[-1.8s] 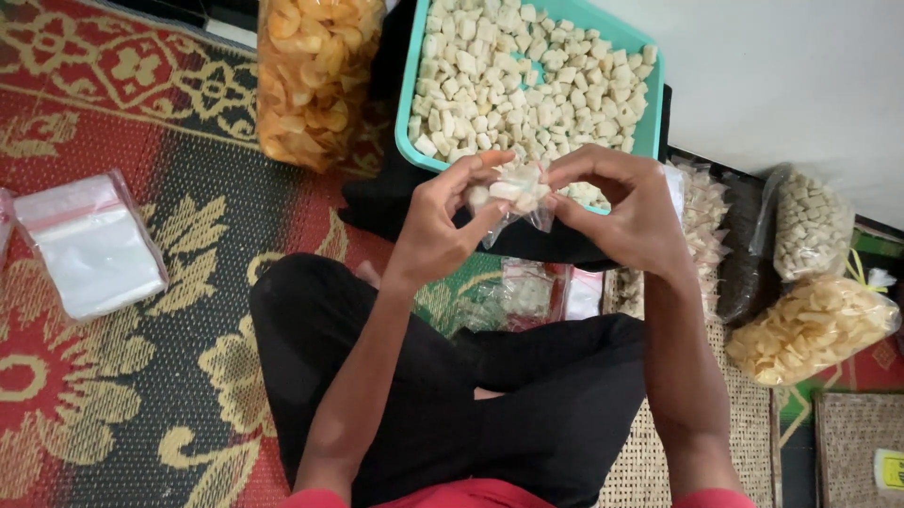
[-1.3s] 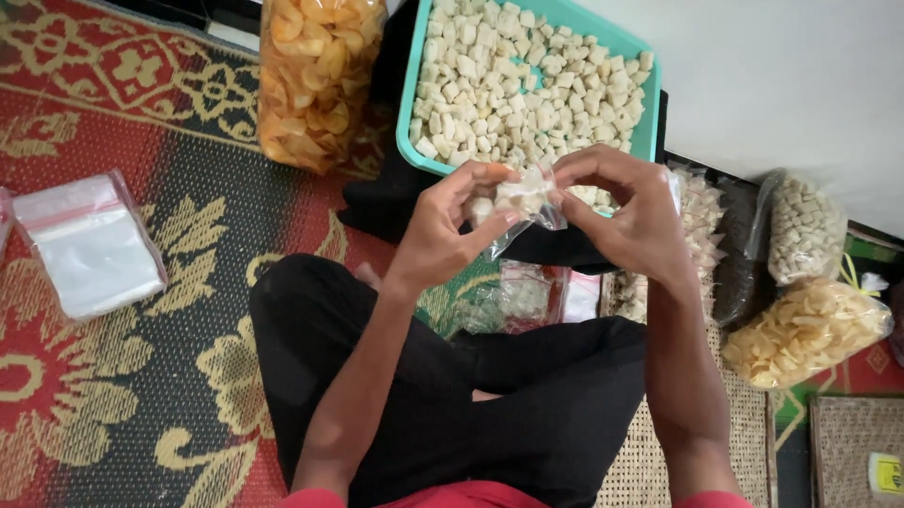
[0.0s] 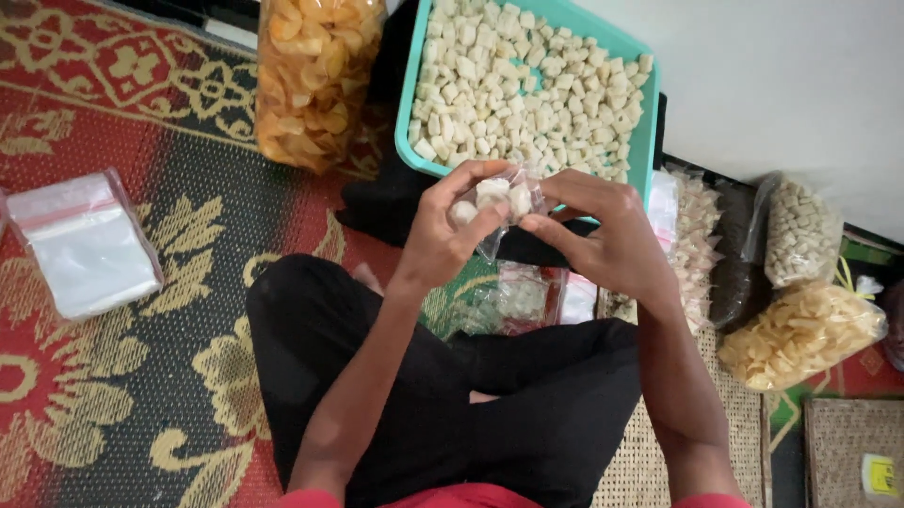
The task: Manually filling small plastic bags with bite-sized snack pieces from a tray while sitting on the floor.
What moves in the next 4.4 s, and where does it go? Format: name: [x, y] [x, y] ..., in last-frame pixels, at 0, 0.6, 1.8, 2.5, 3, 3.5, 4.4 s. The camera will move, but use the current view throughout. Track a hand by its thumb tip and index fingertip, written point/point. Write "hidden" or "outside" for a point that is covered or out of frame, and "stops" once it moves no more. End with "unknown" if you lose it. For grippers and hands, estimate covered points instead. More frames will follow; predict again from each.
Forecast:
small clear zip bag of snack pieces: [497, 202] [503, 185] [510, 198] [517, 203] [524, 202] [528, 212] [535, 205]
left hand: [509, 213]/[510, 170] [516, 206]/[499, 152] [512, 208]/[503, 172] [512, 208]/[501, 152] [512, 199]/[508, 168] [526, 206]/[519, 177] [517, 204]/[503, 164]
right hand: [522, 221]/[526, 199] [530, 205]/[551, 165] [557, 210]/[557, 215] [553, 226]/[556, 230] [563, 218]/[565, 219] [569, 224]/[566, 226] [580, 213]/[575, 215]

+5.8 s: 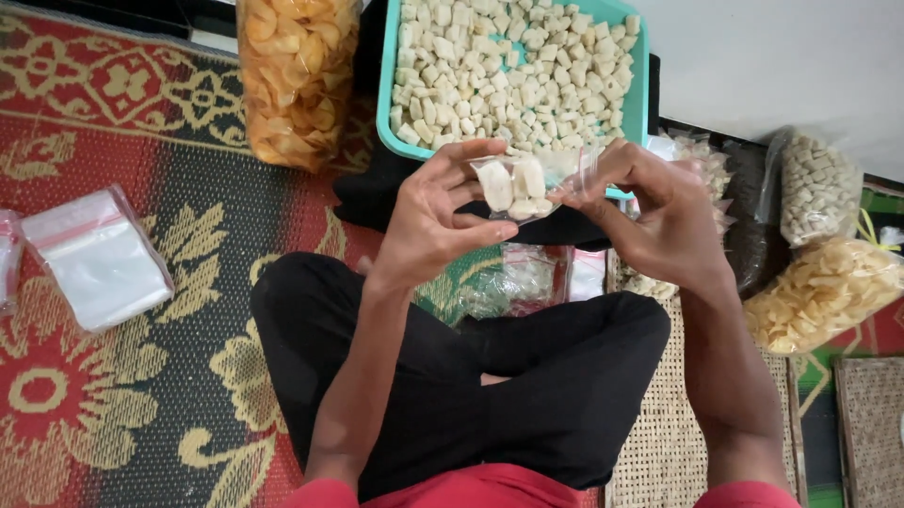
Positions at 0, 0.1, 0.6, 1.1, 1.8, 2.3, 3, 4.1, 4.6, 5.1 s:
small clear zip bag of snack pieces: [525, 185] [527, 186] [503, 196] [452, 141] [472, 142] [494, 158] [493, 154] [480, 143] [428, 122] [456, 128]
pale bite-sized snack piece: hidden hidden hidden hidden [539, 102] [549, 139] [512, 156] hidden hidden hidden
left hand: [516, 235]/[498, 144] [517, 240]/[505, 148] [519, 211]/[505, 164] [447, 165]/[431, 122] [468, 167]/[457, 124] [503, 182]/[484, 132] [502, 173]/[489, 129] [485, 163]/[463, 119] [418, 144]/[403, 106] [446, 156]/[427, 105]
right hand: [564, 199]/[577, 197] [569, 201]/[580, 201] [546, 216]/[540, 210] [567, 140]/[570, 120] [541, 115]/[543, 103] [539, 152]/[554, 125] [522, 167]/[529, 140] [521, 142]/[524, 127] [524, 113]/[527, 103] [521, 112]/[516, 88]

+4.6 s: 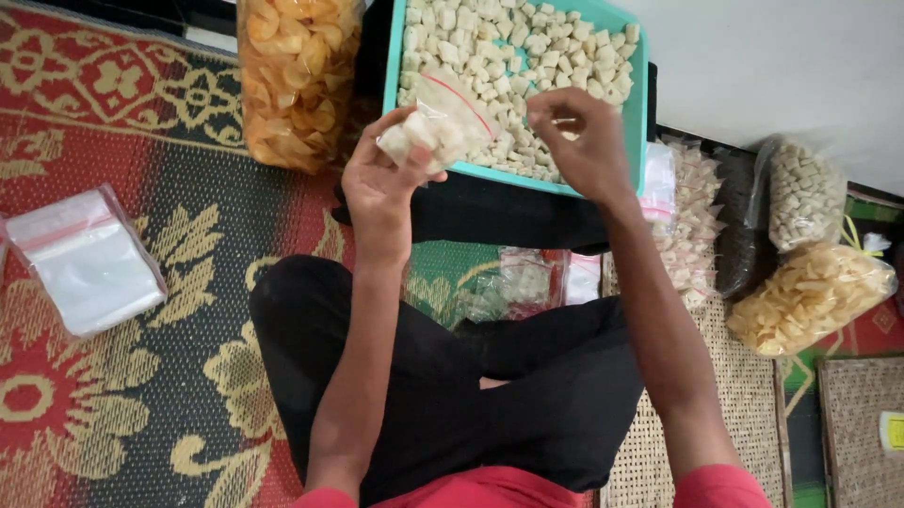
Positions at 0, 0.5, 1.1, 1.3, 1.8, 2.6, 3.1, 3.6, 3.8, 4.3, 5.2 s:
small clear zip bag of snack pieces: [435, 128] [462, 136] [453, 133] [456, 130] [468, 138] [467, 144] [477, 144] [478, 146] [476, 148] [476, 150] [484, 185]
pale bite-sized snack piece: hidden hidden [517, 103] [525, 90] [524, 123] [492, 130] hidden hidden hidden hidden hidden
left hand: [425, 150]/[411, 112] [453, 162]/[434, 112] [445, 157]/[427, 110] [448, 159]/[428, 110] [467, 169]/[444, 113] [473, 171]/[450, 120] [486, 167]/[455, 118] [479, 172]/[448, 115] [478, 173]/[447, 116] [483, 176]/[455, 119] [471, 163]/[464, 157]
right hand: [527, 122]/[530, 112] [522, 120]/[518, 97] [523, 96]/[524, 101] [536, 93]/[536, 85] [535, 130]/[543, 117] [502, 135]/[506, 125] [500, 138]/[514, 110] [515, 144]/[531, 123] [508, 149]/[518, 130] [498, 157]/[510, 139] [502, 158]/[503, 137]

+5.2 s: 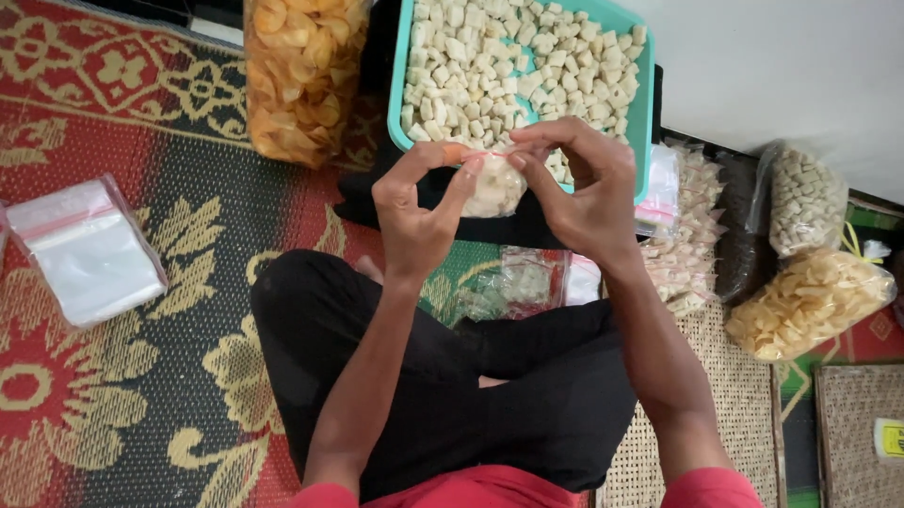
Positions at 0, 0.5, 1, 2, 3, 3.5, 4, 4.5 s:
small clear zip bag of snack pieces: [493, 183] [489, 199] [511, 216] [745, 327] [677, 308] [653, 289] stops
left hand: [480, 160]/[473, 155] [492, 176]/[482, 181] [520, 190]/[507, 194] [750, 325]/[759, 321] [701, 309]/[700, 303] [689, 282]/[692, 272] [660, 266]/[667, 256] [621, 262]/[629, 255]
right hand: [510, 156]/[513, 134] [504, 173]/[503, 162] [547, 190]/[550, 183] [795, 329]/[810, 327] [679, 309]/[693, 307] [683, 300]/[705, 296] [684, 291]/[694, 290] [698, 297]/[706, 297]

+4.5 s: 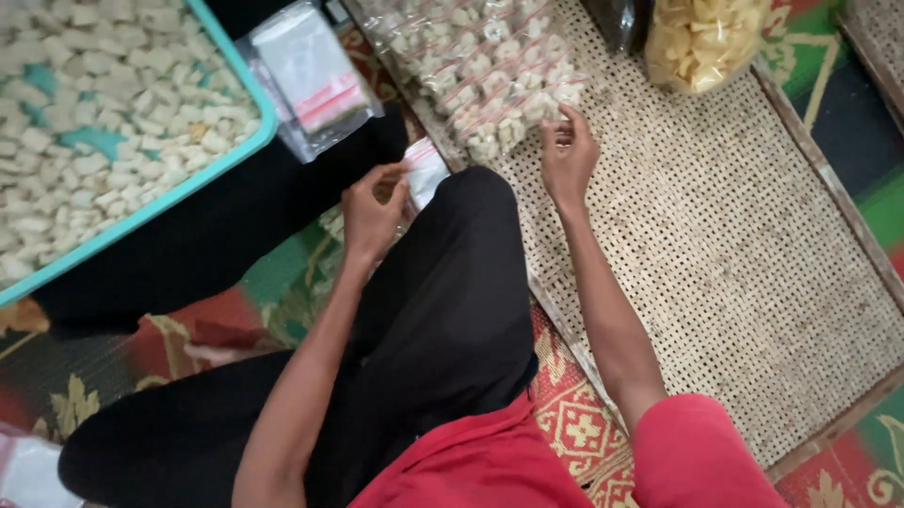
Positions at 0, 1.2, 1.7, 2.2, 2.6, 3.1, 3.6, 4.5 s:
small clear zip bag with red strip: hidden [374, 212] [353, 223] [326, 240] [240, 281] [151, 340] [161, 340] [182, 315]
left hand: [404, 185]/[408, 169] [379, 237]/[372, 224] [340, 243]/[321, 234] [327, 264]/[319, 259] [227, 302]/[223, 299] [117, 356]/[53, 315] [154, 362]/[80, 326] [159, 336]/[126, 308]
right hand: [545, 119]/[560, 106] [387, 241]/[387, 215] [376, 245]/[373, 238] [344, 278]/[344, 273] [257, 326]/[260, 311] [213, 339]/[218, 327] [200, 318]/[201, 315] [218, 291]/[209, 293]

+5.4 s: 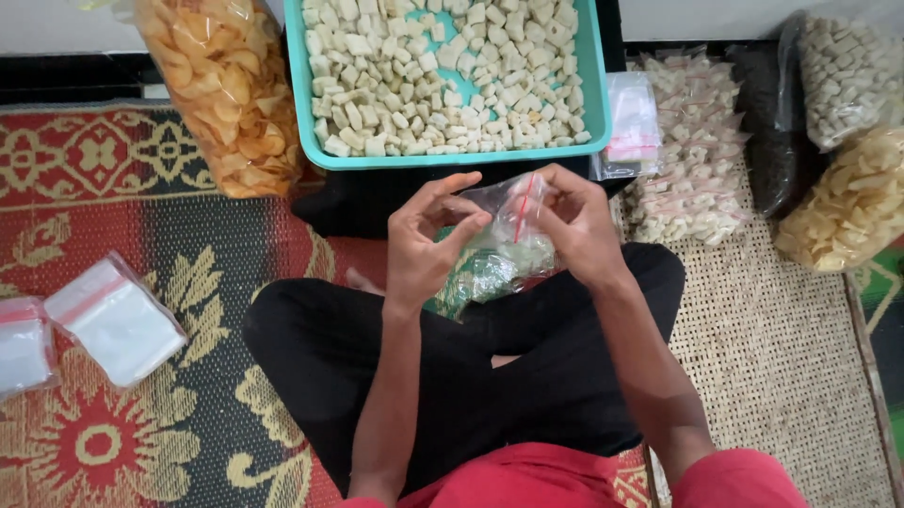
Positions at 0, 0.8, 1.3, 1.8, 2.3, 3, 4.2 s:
small clear zip bag with red strip: [504, 206] [442, 194] [419, 220] [351, 223] [340, 222] [341, 215] [336, 173]
pale bite-sized snack piece: hidden hidden hidden hidden [364, 114] [329, 198] [326, 201]
left hand: [493, 221]/[477, 174] [394, 206]/[378, 149] [456, 232]/[419, 190] [386, 219]/[347, 193] [370, 221]/[323, 175] [383, 207]/[323, 167] [367, 177]/[318, 121]
right hand: [513, 206]/[510, 198] [481, 196]/[473, 191] [436, 207]/[426, 207] [392, 158]/[387, 157] [374, 121]/[365, 107] [344, 197]/[326, 177] [384, 115]/[372, 100]

